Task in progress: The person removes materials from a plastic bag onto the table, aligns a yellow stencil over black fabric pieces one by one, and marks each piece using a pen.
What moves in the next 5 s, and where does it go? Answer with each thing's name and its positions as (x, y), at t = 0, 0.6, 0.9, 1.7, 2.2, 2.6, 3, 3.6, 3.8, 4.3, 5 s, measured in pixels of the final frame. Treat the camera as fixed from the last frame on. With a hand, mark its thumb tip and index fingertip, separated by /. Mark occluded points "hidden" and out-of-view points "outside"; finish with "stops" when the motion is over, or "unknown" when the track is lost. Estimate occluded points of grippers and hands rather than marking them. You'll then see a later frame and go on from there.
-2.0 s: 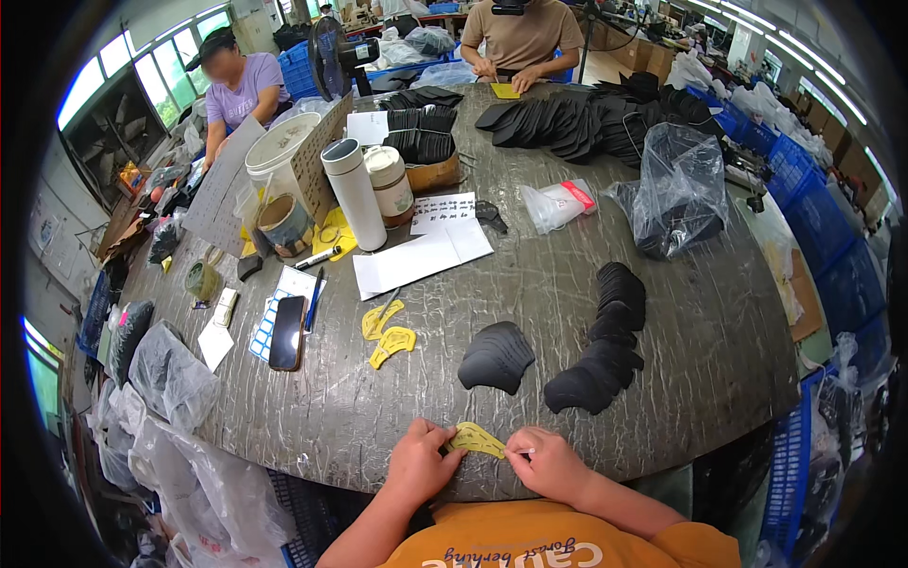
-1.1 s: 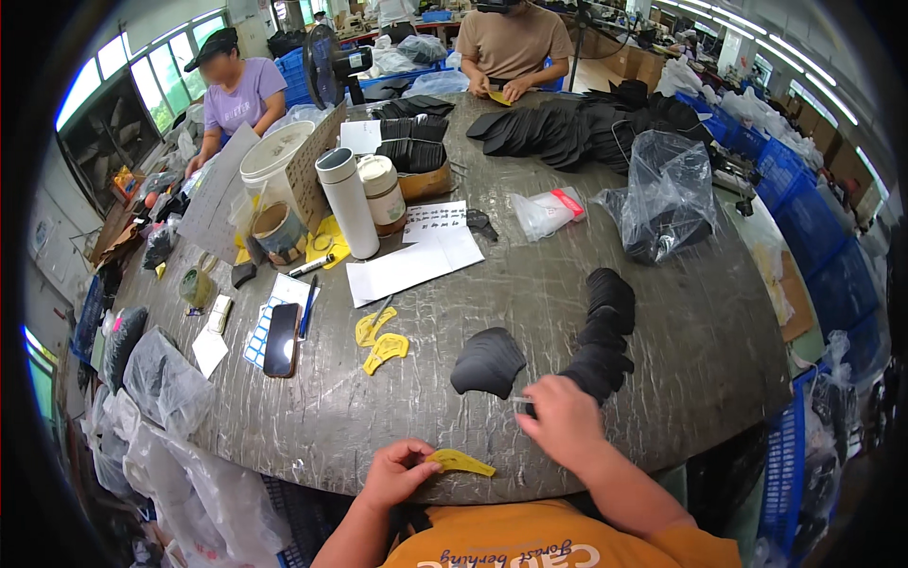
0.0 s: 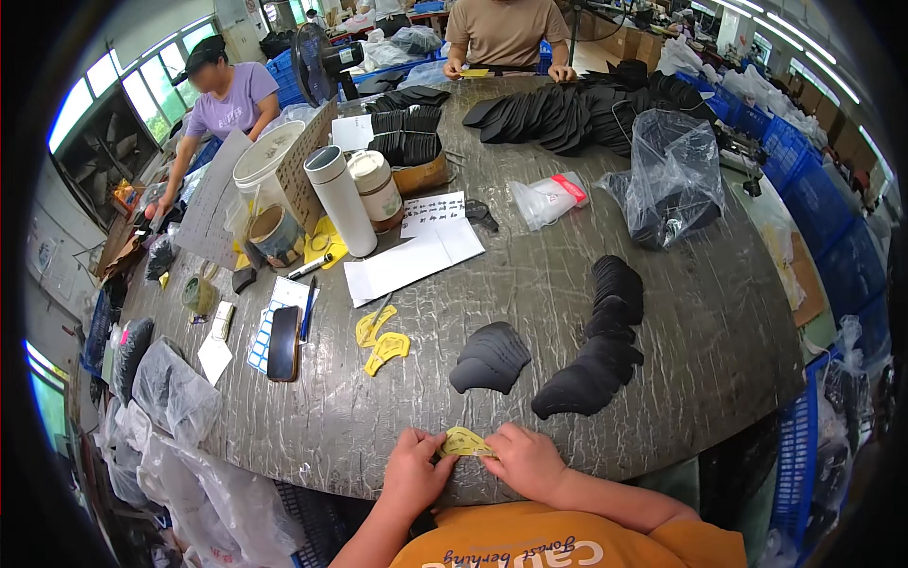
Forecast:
thin silver marking pen: (485, 452) (482, 452) (486, 450) (474, 445) (493, 443) (499, 444) (499, 440) (462, 435) (467, 431) (478, 425) (512, 448)
right hand: (488, 462)/(492, 448) (486, 461)/(492, 447) (487, 458)/(492, 446) (464, 450)/(470, 443) (483, 445)/(492, 441) (490, 445)/(498, 443) (490, 443)/(497, 440) (454, 442)/(459, 436) (458, 436)/(464, 432) (468, 429)/(475, 425) (501, 449)/(510, 447)

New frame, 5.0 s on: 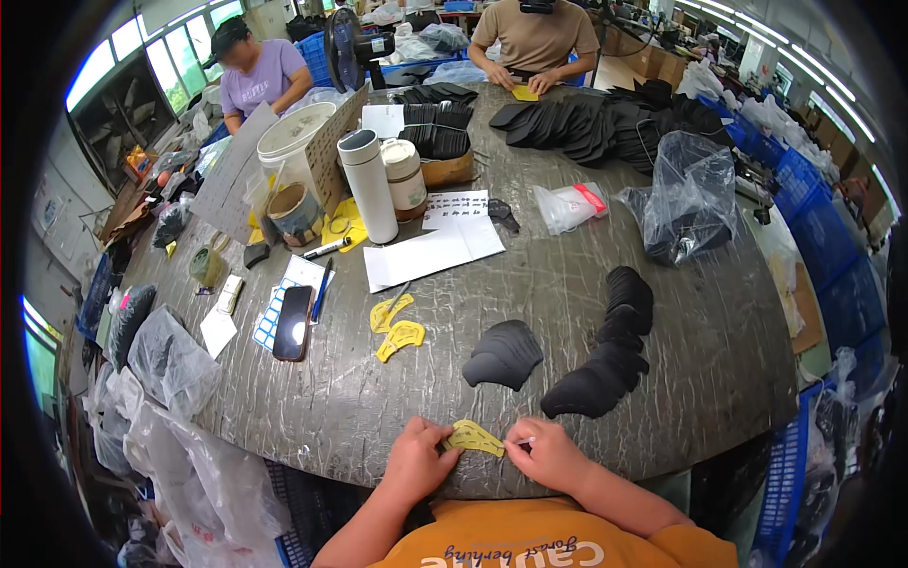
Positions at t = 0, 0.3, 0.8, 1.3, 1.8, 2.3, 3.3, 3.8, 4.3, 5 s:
yellow curved stencil: (474, 436) (473, 439) (479, 450) (471, 474) (462, 454) (455, 432) (472, 437) (460, 434) (465, 434) (473, 435)
thin silver marking pen: (519, 444) (523, 427) (497, 432) (494, 436) (523, 396) (489, 442) (522, 417) (480, 434) (500, 433) (508, 437)
black fabric piece: hidden (471, 448) (483, 439) (480, 443) (574, 397) stops
black fabric piece: (494, 368) (494, 368) (494, 368) (494, 368) (494, 368) (466, 441) hidden hidden hidden hidden
left hand: (461, 451)/(452, 432) (462, 452)/(452, 434) (462, 458)/(452, 444) (453, 480)/(440, 473) (438, 458)/(433, 444) (433, 439)/(427, 427) (457, 452)/(450, 430) (459, 451)/(452, 429) unknown
right hand: (508, 445)/(518, 443) (520, 430)/(523, 424) (494, 438)/(495, 431) (493, 455)/(495, 433) (523, 413)/(531, 391) (487, 456)/(494, 441) (506, 415)/(512, 412) (467, 442)/(471, 434) (487, 437)/(495, 433) (497, 441)/(507, 437)

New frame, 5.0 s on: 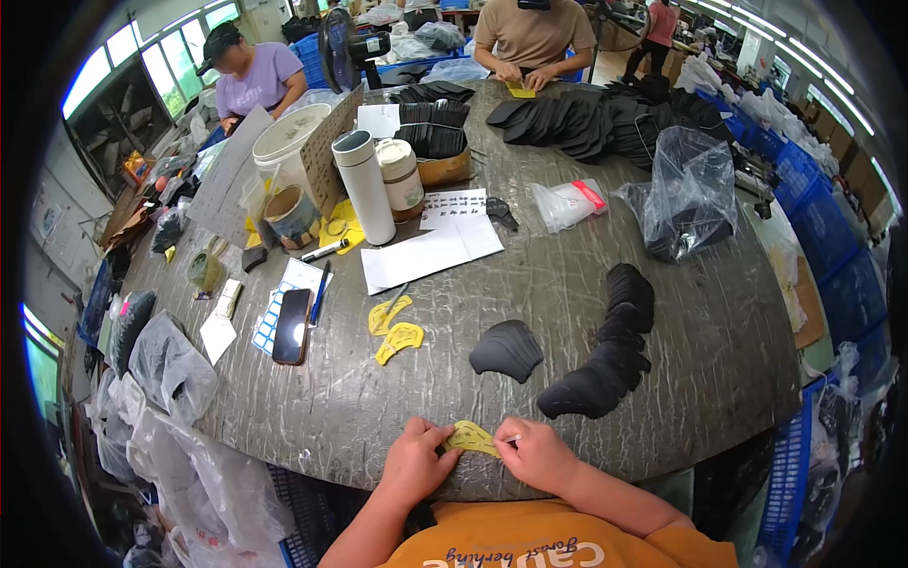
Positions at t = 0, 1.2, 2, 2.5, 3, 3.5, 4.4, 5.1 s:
yellow curved stencil: (472, 437) (464, 439) (474, 437) (474, 438) (467, 468) (456, 445) (468, 435) (456, 432)
thin silver marking pen: (508, 439) (477, 419) (509, 433) (523, 441) (498, 428) (502, 358) (488, 443) (477, 434)
black fabric piece: hidden hidden hidden hidden (489, 442) (574, 400) stops
black fabric piece: (502, 356) (502, 356) (502, 356) (502, 356) (502, 356) (497, 351) (470, 447) hidden
left hand: (460, 452)/(451, 430) (460, 452)/(452, 431) (461, 452)/(452, 430) (457, 452)/(449, 432) (448, 475)/(438, 465) (433, 454)/(427, 441) (456, 450)/(448, 426) (459, 449)/(449, 427)
right hand: (497, 442)/(506, 439) (466, 424)/(472, 420) (496, 436)/(501, 434) (514, 442)/(517, 436) (505, 453)/(514, 432) (514, 375)/(520, 363) (487, 455)/(495, 442) (464, 440)/(468, 434)

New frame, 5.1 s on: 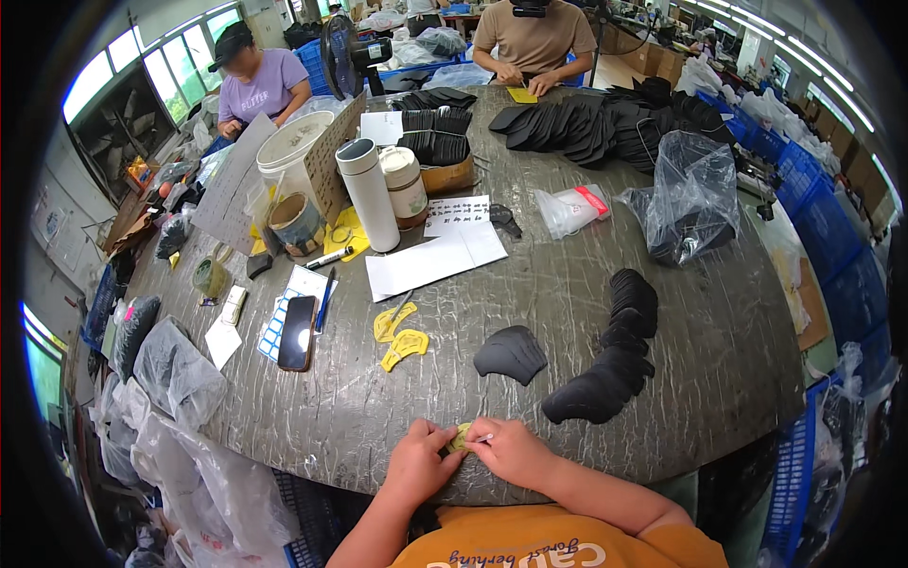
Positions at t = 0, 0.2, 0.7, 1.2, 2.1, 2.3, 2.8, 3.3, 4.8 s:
yellow curved stencil: (461, 437) (463, 438) (471, 438) (475, 439) (460, 446) (467, 444) (473, 440) (477, 440) (466, 459)
thin silver marking pen: (482, 439) (483, 437) (501, 440) (508, 442) (467, 432) (476, 425) (490, 417) (508, 431) (519, 367)
left hand: (464, 454)/(454, 433) (463, 454)/(454, 433) (464, 454)/(455, 432) (464, 454)/(455, 432) (462, 454)/(457, 436) (464, 454)/(456, 434) (464, 455)/(456, 432) (464, 454)/(454, 431) (448, 466)/(442, 455)
right hand: (469, 445)/(473, 439) (471, 442)/(478, 437) (491, 443)/(501, 439) (498, 444)/(507, 441) (460, 439)/(463, 434) (465, 430)/(470, 426) (477, 423)/(483, 419) (494, 435)/(499, 432) (521, 390)/(531, 370)

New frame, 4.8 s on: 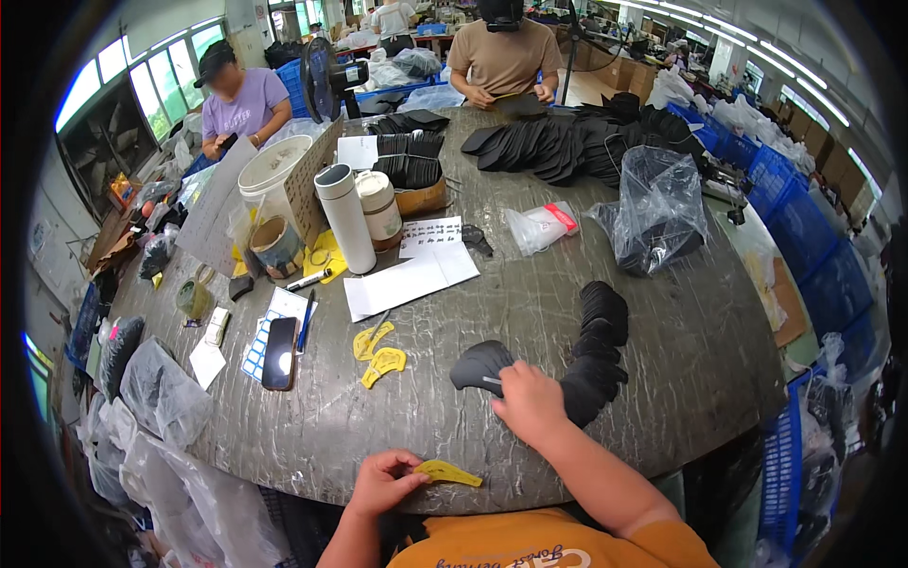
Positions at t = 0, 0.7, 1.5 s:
thin silver marking pen: (492, 381) (470, 459) (476, 436)
black fabric piece: (478, 369) (453, 466) hidden
left hand: (430, 479)/(423, 469) (437, 467)/(427, 446) (441, 468)/(430, 448)
right hand: (496, 403)/(504, 383) (468, 474)/(472, 455) (460, 444)/(468, 441)

